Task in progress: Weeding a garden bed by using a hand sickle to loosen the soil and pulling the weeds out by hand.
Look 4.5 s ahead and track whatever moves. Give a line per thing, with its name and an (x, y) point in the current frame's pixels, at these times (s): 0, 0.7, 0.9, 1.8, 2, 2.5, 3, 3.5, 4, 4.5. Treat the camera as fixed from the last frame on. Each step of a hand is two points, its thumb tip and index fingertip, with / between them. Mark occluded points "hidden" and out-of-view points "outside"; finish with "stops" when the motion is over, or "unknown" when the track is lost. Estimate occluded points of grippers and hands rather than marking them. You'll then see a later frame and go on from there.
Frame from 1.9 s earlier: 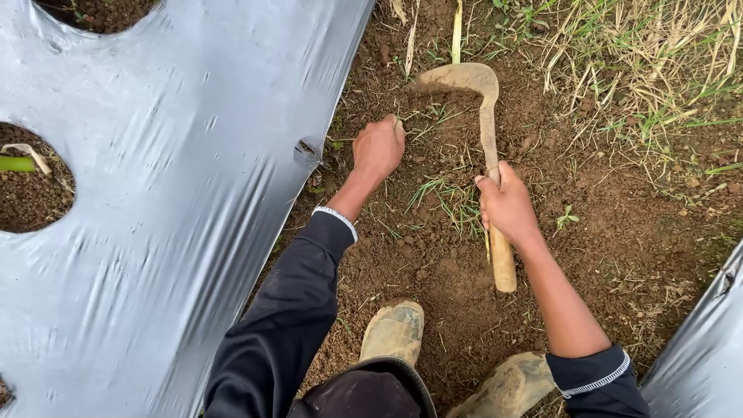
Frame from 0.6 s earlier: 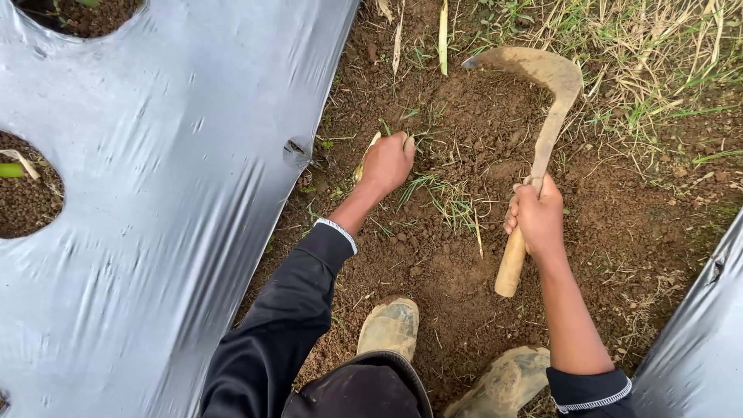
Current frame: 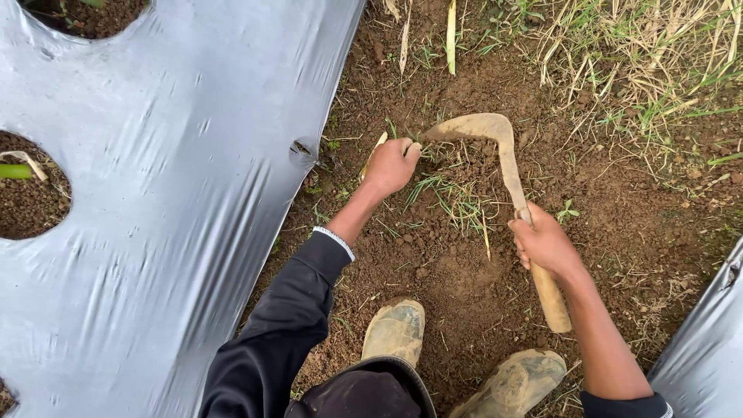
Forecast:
hand sickle with wooden handle: (513, 186) (531, 174) (540, 149) (545, 189) (571, 165) (542, 138) (516, 115) (502, 103) (492, 96) (492, 117)
bunch of green grass weeds: (449, 197) (449, 197) (449, 197) (449, 197) (470, 200) (449, 181) stops
thin dry whitish leaf strip: (404, 44) (404, 44) (404, 44) (404, 44) (404, 44) (404, 44) (404, 44) (405, 25) stops
left hand: (414, 145)/(411, 166) (402, 128)/(384, 108) (394, 127)/(385, 120) (441, 164)/(435, 133) (466, 189)/(469, 157) (459, 123)/(454, 96) (408, 71)/(418, 54) (417, 63)/(412, 72) (417, 72)/(416, 65) (417, 65)/(412, 46)
right hand: (517, 226)/(511, 217) (523, 220)/(521, 205) (513, 193)/(510, 181) (545, 233)/(540, 213) (550, 212)/(550, 210) (517, 174)/(518, 174) (495, 151)/(493, 151) (483, 137)/(480, 138) (475, 126)/(474, 128) (478, 151)/(477, 155)

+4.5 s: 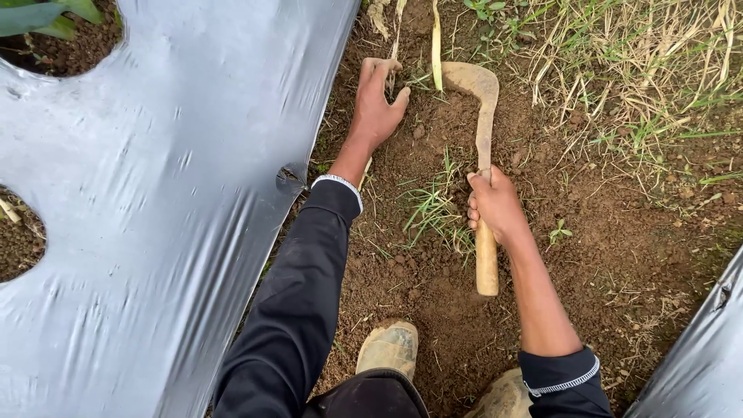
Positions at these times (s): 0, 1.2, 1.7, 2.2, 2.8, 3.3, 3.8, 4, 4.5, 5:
hand sickle with wooden handle: (484, 145) (490, 141) (555, 142) (526, 132) (523, 186) (524, 140) (529, 133) (561, 123) (515, 150) (534, 181)
long pale yellow leaf: (437, 51) (430, 50) (435, 126) (435, 126) (435, 172) (436, 185) (431, 177) stops
thin dry whitish leaf strip: (395, 52) (425, 130) hidden hidden hidden hidden hidden hidden hidden hidden
left hand: (408, 89)/(402, 70) (433, 149)/(431, 142) (398, 107)/(380, 98) (389, 102)/(387, 112) (424, 144)/(426, 123) (441, 148)/(435, 148) (458, 79)/(422, 72) (430, 89)/(432, 76) (435, 88)/(433, 92) (411, 112)/(412, 106)
right hand: (471, 179)/(469, 183) (481, 175)/(476, 172) (526, 179)/(523, 177) (502, 171)/(499, 164) (514, 229)/(518, 213) (503, 178)/(499, 171) (507, 172)/(507, 167) (520, 165)/(520, 162) (498, 188)/(496, 188) (522, 221)/(515, 218)

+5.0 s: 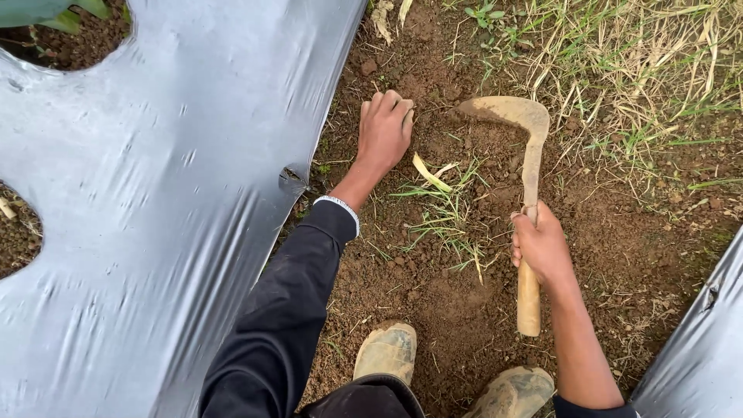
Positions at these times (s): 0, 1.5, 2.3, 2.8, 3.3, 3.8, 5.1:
hand sickle with wooden handle: (531, 180) (541, 151) (509, 200) (570, 191) (530, 229) (561, 174) (572, 195)
long pale yellow leaf: (430, 175) (430, 175) (430, 175) (441, 191) (423, 213) (430, 220) (430, 220)
left hand: (411, 113)/(411, 107) (404, 126)/(402, 126) (412, 147)/(411, 148) (426, 180)/(424, 177) (431, 151)/(418, 121) (407, 126)/(385, 112) (456, 190)/(450, 151)
right hand: (519, 219)/(513, 217) (508, 191)/(506, 184) (509, 240)/(510, 221) (557, 233)/(552, 229) (533, 269)/(534, 273) (540, 223)/(540, 218) (546, 239)/(543, 231)

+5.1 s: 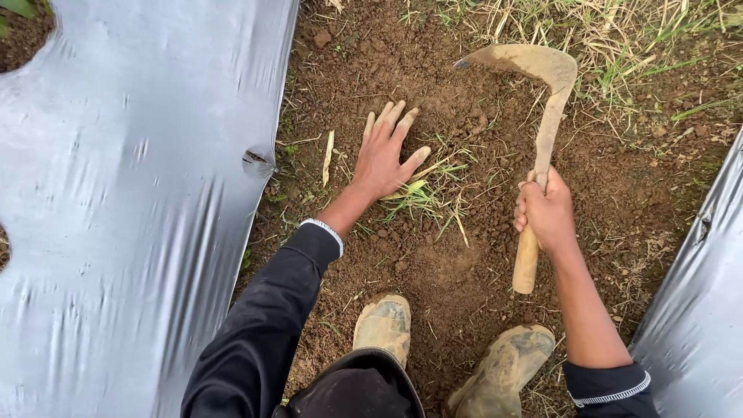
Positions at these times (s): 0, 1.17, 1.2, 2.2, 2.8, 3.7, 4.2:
hand sickle with wooden handle: (546, 139) (687, 198) (687, 196) outside (731, 107) (678, 127) (643, 169)
bunch of green grass weeds: (427, 192) (468, 150) (470, 150) (476, 152) (533, 124) stops
long pale yellow leaf: (412, 186) (406, 128) (406, 126) hidden hidden (445, 125) (445, 125)
left hand: (428, 150)/(417, 111) (482, 154)/(494, 116) (486, 159)/(500, 117) (489, 139)/(487, 100) (512, 126)/(520, 90) (593, 90)/(574, 86) (586, 93)/(569, 98)
right hand: (525, 188)/(521, 181) (635, 230)/(646, 227) (633, 230)/(645, 227) outside (680, 128)/(679, 131) (623, 145)/(634, 143) (588, 194)/(601, 190)

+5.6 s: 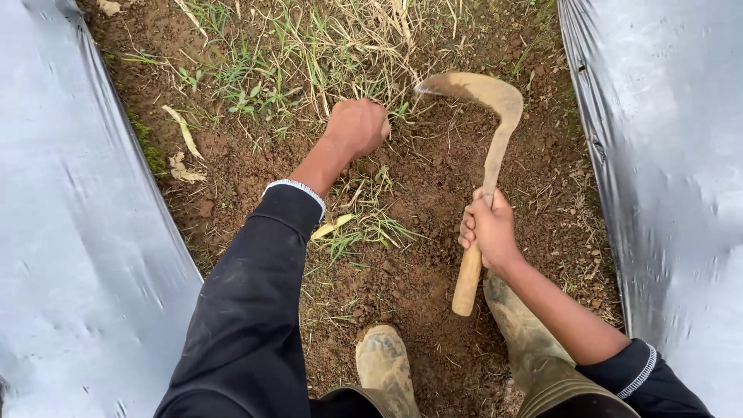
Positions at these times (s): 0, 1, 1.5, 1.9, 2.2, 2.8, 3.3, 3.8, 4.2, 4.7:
hand sickle with wooden handle: (493, 163) (578, 128) (620, 129) (610, 127) (595, 153) (634, 157) (636, 148) (618, 152) (629, 147) (556, 162)
left hand: (378, 121)/(370, 137) (475, 149)/(490, 121) (535, 67)/(492, 71) (480, 85)/(486, 72) (488, 93)/(477, 85) (509, 123)/(506, 123) (509, 104)/(517, 95) (512, 132)/(497, 133) (484, 129)/(477, 141) (498, 89)/(466, 81)
right hand: (468, 206)/(473, 200) (536, 161)/(542, 159) (580, 169)/(582, 167) (570, 165)/(575, 164) (561, 195)/(562, 191) (591, 195)/(592, 196) (591, 189)/(595, 188) (580, 190)/(581, 191) (589, 189)/(591, 190) (530, 193)/(532, 193)

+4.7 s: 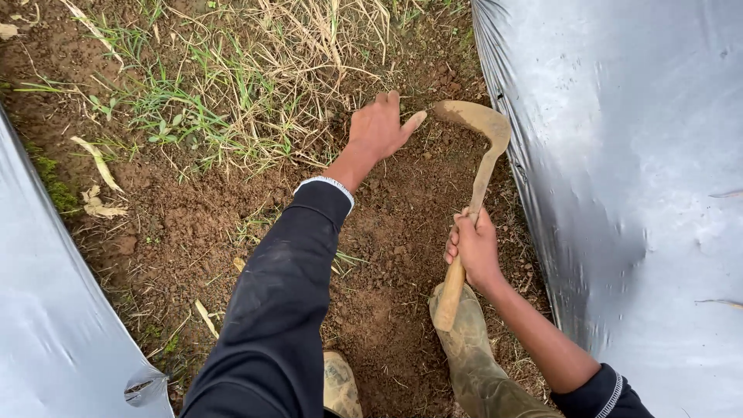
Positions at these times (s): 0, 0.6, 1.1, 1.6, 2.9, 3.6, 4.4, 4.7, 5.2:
hand sickle with wooden handle: (481, 186) (513, 170) (440, 230) (427, 154) (412, 102) (402, 207) (431, 165) (451, 139) (436, 118)
bunch of green grass weeds: (284, 244) (284, 244) (284, 244) (284, 244) (284, 244) (284, 244) (284, 244) (284, 244) (237, 250)
tuft of dry grass: hidden hidden (320, 123) (301, 135) (307, 172) (269, 194) (269, 194) (269, 194) (219, 212)
left hand: (422, 116)/(394, 106) (384, 173)/(376, 165) (383, 178)/(383, 152) (332, 167)/(325, 124) (283, 197)/(280, 190) (348, 161)/(328, 141) (391, 208)/(379, 155) (362, 201)/(358, 180) (332, 193)/(306, 171)
right hand: (458, 216)/(460, 216) (483, 204)/(481, 206) (433, 259)/(427, 258) (416, 187)/(414, 190) (404, 144)/(402, 149) (408, 234)/(405, 239) (428, 194)/(426, 199) (443, 173)/(440, 175) (428, 153)/(428, 159)

